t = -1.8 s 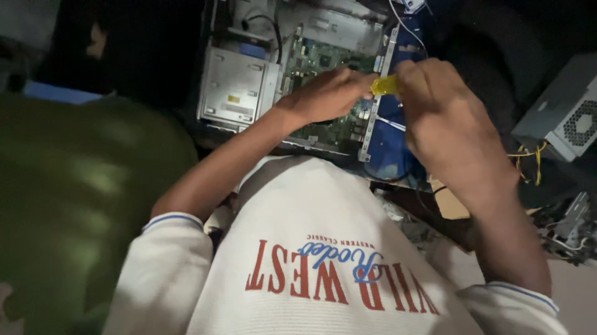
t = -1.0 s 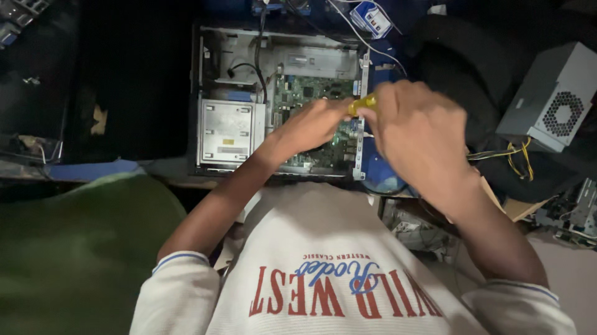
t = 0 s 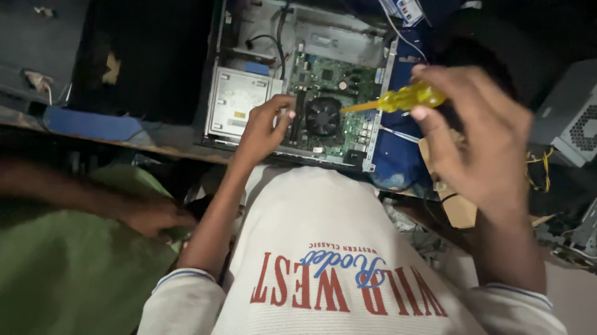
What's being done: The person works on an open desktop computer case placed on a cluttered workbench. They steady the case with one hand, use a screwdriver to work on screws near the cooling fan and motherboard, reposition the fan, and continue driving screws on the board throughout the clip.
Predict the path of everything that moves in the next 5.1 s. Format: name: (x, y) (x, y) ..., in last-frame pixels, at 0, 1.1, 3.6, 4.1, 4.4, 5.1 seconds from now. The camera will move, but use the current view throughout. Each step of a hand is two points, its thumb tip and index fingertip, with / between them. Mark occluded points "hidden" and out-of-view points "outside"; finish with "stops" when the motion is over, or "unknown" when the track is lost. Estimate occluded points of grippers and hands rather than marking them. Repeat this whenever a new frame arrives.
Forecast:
yellow-handled screwdriver: (396, 100) (332, 119) (315, 108) (306, 104) (287, 118) (292, 102)
left hand: (296, 112)/(296, 99) (320, 131)/(319, 122) (310, 129)/(308, 116) (307, 128)/(305, 114) (295, 133)/(295, 125) (299, 123)/(298, 116)
right hand: (415, 104)/(421, 70) (343, 126)/(334, 97) unknown

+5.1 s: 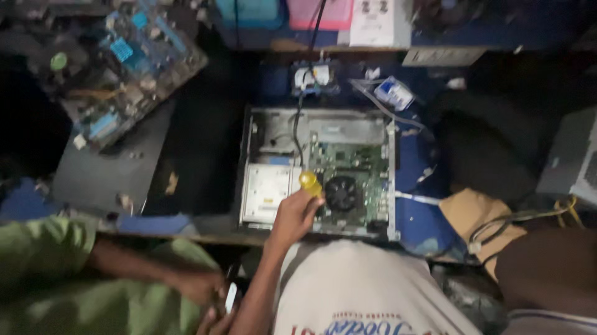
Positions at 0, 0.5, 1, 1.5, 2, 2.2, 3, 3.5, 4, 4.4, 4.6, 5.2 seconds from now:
yellow-handled screwdriver: (311, 184) (337, 177) (345, 203) (353, 192) (327, 169) (322, 167) (303, 156) (298, 159) (308, 170) (316, 181) (326, 193) (330, 190)
left hand: (319, 201)/(317, 195) (331, 200)/(328, 196) (329, 213)/(338, 203) (336, 206)/(343, 194) (327, 193)/(328, 185) (322, 196)/(326, 182) (318, 180)/(319, 171) (312, 180)/(313, 164) (319, 189)/(319, 160) (319, 192)/(326, 180) (324, 200)/(332, 186) (325, 199)/(339, 188)
right hand: (425, 103)/(447, 60) (434, 166)/(460, 105) (377, 228)/(344, 196) (364, 212)/(376, 187) outside/(471, 189) outside/(381, 144) (277, 162)/(230, 128) (310, 144)/(293, 136) (321, 173)/(300, 163) (322, 184)/(308, 169) (328, 202)/(321, 183) (331, 205)/(321, 180)

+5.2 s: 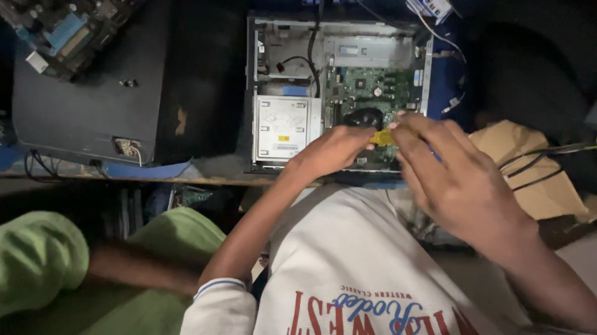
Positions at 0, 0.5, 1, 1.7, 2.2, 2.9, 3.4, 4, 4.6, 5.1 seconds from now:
yellow-handled screwdriver: (381, 138) (384, 143) (376, 148) (378, 152) (382, 152) (385, 154) (378, 155) (386, 149) (382, 145) (380, 141)
left hand: (358, 146)/(376, 133) (365, 150)/(370, 146) (356, 151)/(375, 144) (355, 153)/(376, 146) (351, 155)/(374, 143) (357, 155)/(370, 151) (356, 155)/(374, 149) (360, 152)/(381, 146) stops
right hand: (404, 162)/(399, 129) (398, 156)/(408, 134) (405, 181)/(393, 146) (397, 192)/(397, 147) (389, 173)/(430, 167) (390, 170)/(426, 173) (426, 197)/(405, 152) (397, 169)/(420, 142) (387, 156)/(423, 162) (414, 165)/(404, 125)

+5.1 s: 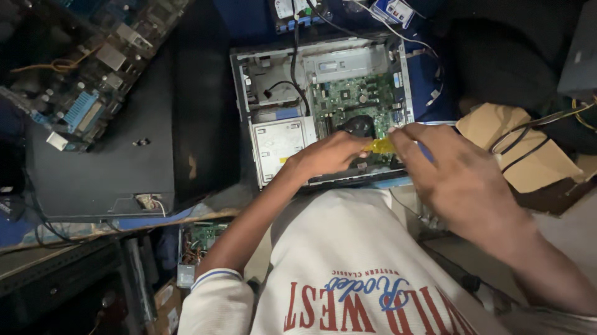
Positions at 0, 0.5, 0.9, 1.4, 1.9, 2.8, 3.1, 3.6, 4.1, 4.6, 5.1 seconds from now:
yellow-handled screwdriver: (377, 146) (389, 144) (384, 157) (383, 157) (384, 159) (380, 158) (389, 159) (380, 164) (383, 158) (378, 157) (374, 157)
left hand: (358, 157)/(375, 150) (370, 158)/(368, 148) (367, 159)/(374, 152) (379, 171)/(386, 146) (387, 169)/(391, 151) (380, 164)/(388, 152) (381, 167)/(393, 153) (381, 171)/(388, 159) (378, 166)/(381, 153) (374, 166)/(382, 152) (381, 166)/(383, 155)
right hand: (414, 165)/(398, 131) (385, 151)/(436, 154) (384, 177)/(398, 141) (386, 171)/(414, 163) (417, 188)/(396, 154) (404, 181)/(397, 151) (382, 169)/(415, 166) (403, 181)/(397, 159) (385, 182)/(395, 150) (371, 169)/(405, 158) (404, 178)/(393, 153)

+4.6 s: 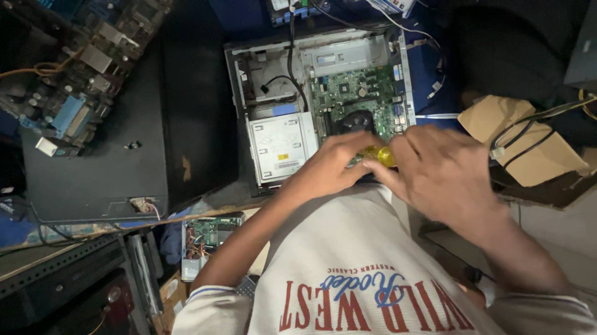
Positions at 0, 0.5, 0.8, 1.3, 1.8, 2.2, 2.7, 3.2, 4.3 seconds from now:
yellow-handled screwdriver: (377, 154) (372, 153) (391, 155) (378, 155) (380, 148) (374, 149) (389, 152) (375, 149) (382, 150)
left hand: (373, 162)/(380, 148) (380, 163)/(382, 151) (378, 161)/(391, 150) (382, 163)/(387, 151) (379, 157)/(382, 146) (385, 161)/(381, 138) (370, 157)/(388, 144) (385, 164)/(380, 136) (386, 159)/(385, 140)
right hand: (369, 166)/(404, 154) (403, 175)/(392, 150) (382, 159)/(411, 153) (402, 177)/(396, 153) (382, 170)/(391, 134) (404, 164)/(389, 138) (385, 163)/(413, 156) (417, 172)/(393, 139) (408, 159)/(409, 150)

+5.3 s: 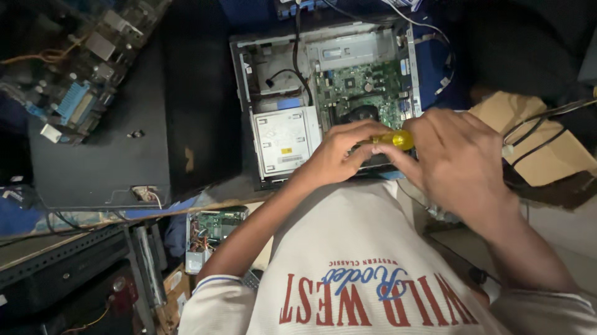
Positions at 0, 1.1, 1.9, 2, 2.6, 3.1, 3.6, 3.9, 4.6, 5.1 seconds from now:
left hand: (373, 148)/(388, 132) (381, 144)/(391, 134) (380, 147)/(390, 137) (380, 149)/(391, 135) (374, 150)/(389, 139) (384, 154)/(386, 133) (375, 148)/(385, 136) (387, 158)/(384, 131) (385, 152)/(386, 130) (382, 145)/(381, 131)
right hand: (385, 153)/(416, 136) (398, 165)/(401, 133) (392, 166)/(404, 137) (399, 166)/(400, 137) (391, 154)/(418, 145) (402, 158)/(401, 137) (390, 165)/(403, 134) (403, 161)/(399, 139) (402, 160)/(398, 135) (390, 148)/(401, 133)

